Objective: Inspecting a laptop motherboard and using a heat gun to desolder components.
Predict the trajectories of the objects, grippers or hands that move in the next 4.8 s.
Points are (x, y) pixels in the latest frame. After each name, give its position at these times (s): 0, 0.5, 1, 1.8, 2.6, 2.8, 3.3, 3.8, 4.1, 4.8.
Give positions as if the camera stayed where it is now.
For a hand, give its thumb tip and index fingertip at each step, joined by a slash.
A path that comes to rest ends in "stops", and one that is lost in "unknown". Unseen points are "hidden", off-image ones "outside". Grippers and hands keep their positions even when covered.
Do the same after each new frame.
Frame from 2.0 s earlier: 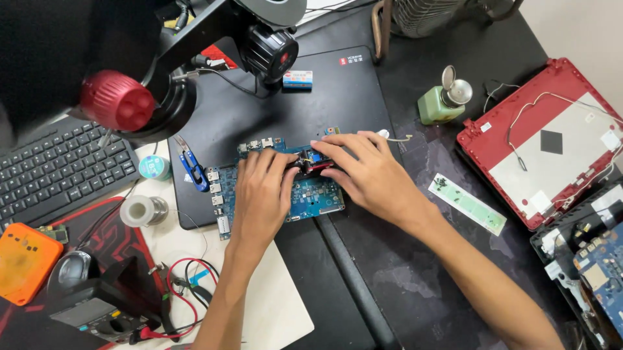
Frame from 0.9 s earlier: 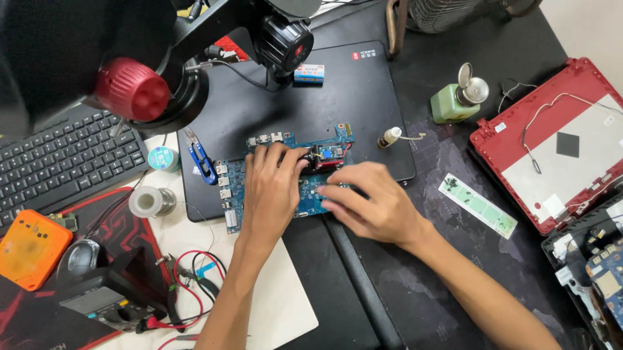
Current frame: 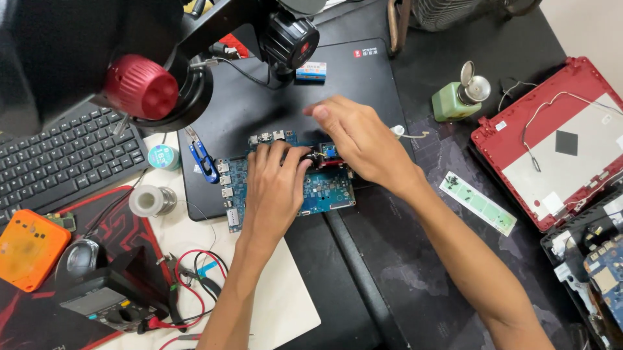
black stereo microscope: (92, 37) (92, 37) (92, 37) (92, 37) (92, 37) (92, 37) (92, 37) (92, 37) (92, 37) (123, 13)
left hand: (308, 161)/(306, 151) (309, 164)/(306, 151) (310, 161)/(304, 155) (272, 174)/(286, 133) (313, 233)/(305, 137) (309, 227)/(305, 140) (308, 230)/(303, 142) (298, 252)/(284, 203) (173, 228)/(180, 238) outside
right hand: (320, 108)/(309, 113) (391, 174)/(374, 167) (370, 182)/(366, 178) (362, 191)/(363, 179) (360, 191)/(367, 182) (360, 191)/(366, 182) (364, 189)/(369, 182) (358, 204)/(361, 207) (346, 207)/(351, 212) (357, 212)/(361, 210)

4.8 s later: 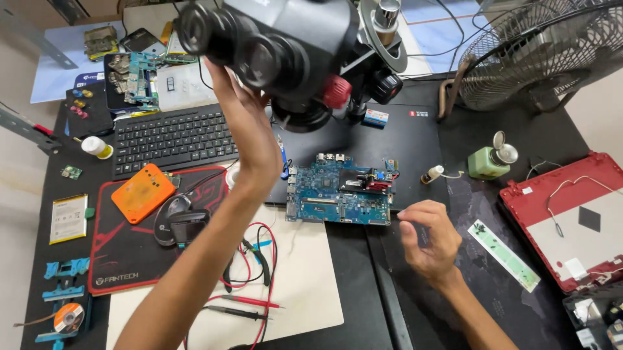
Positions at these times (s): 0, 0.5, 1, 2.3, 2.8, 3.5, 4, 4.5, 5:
black stereo microscope: (307, 53) (480, 84) (520, 56) (524, 60) stops
black and orange heat gun: hidden (302, 7) (302, 7) outside outside outside outside outside outside
left hand: (210, 77)/(226, 36) (451, 205)/(418, 146) (439, 117)/(459, 139) outside outside (309, 7)/outside (310, 2)/outside outside outside
right hand: (403, 219)/(407, 216) (470, 167)/(496, 148) (472, 147)/(528, 123) (460, 185)/(498, 166) (431, 218)/(447, 204) (430, 217)/(439, 203) (433, 216)/(443, 200) stops

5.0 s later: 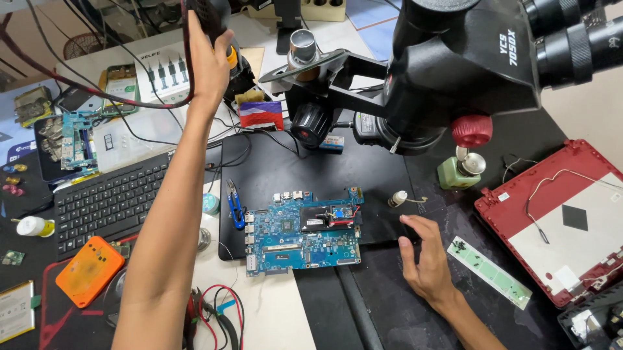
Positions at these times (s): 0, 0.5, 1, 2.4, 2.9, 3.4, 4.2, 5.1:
black and orange heat gun: (212, 19) (217, 26) (196, 17) hidden hidden (411, 313) (251, 269) (264, 177)
metal tweezers: hidden hidden hidden outside outside outside (500, 288) (392, 217)
left hand: (227, 31)/(191, 1) (231, 42)/(212, 33) outside/(170, 11) unknown
right hand: (401, 239)/(408, 219) (402, 241)/(409, 220) (402, 239)/(410, 220) outside outside outside (506, 300)/(489, 300) (385, 221)/(384, 208)

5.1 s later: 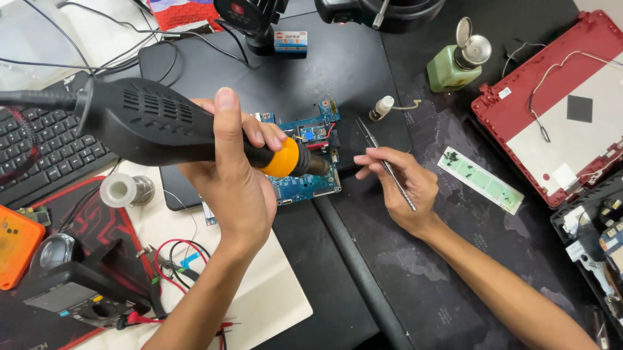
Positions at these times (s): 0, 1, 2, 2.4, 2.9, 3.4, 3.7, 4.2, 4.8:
black and orange heat gun: (195, 134) (200, 125) (210, 127) (212, 126) (207, 128) (212, 125) (217, 126) (216, 126) (204, 123)
metal tweezers: (386, 165) (385, 146) (376, 149) (378, 173) (392, 219) (394, 217) (389, 213) (387, 147) (392, 151)
left hand: (226, 98)/(219, 111) (241, 92)/(232, 110) (250, 96)/(242, 119) (250, 95)/(244, 123) (250, 97)/(247, 128) (249, 97)/(249, 131) (256, 97)/(256, 131) (256, 98)/(253, 130) (248, 92)/(241, 120)
right hand: (374, 168)/(373, 152) (376, 155)/(382, 141) (371, 156)/(376, 142) (380, 192)/(371, 175) (391, 230)/(387, 186) (395, 232)/(397, 197) (398, 227)/(394, 201) (380, 152)/(382, 136) (384, 154)/(387, 143)

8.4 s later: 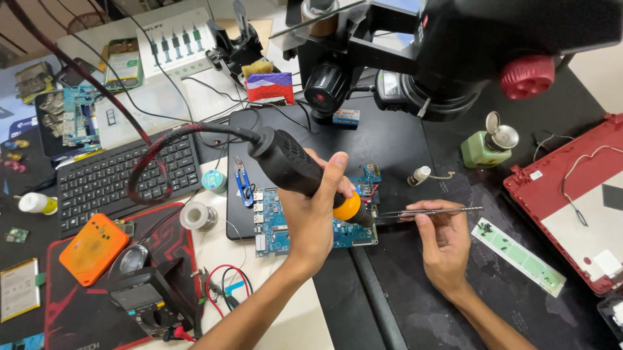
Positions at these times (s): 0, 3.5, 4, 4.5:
black and orange heat gun: (304, 172) (313, 166) (305, 179) (315, 177)
metal tweezers: (429, 212) (449, 289) stops
left hand: (340, 159)/(328, 177) (354, 148)/(345, 174) (344, 162)/(334, 187) (352, 161)/(343, 186)

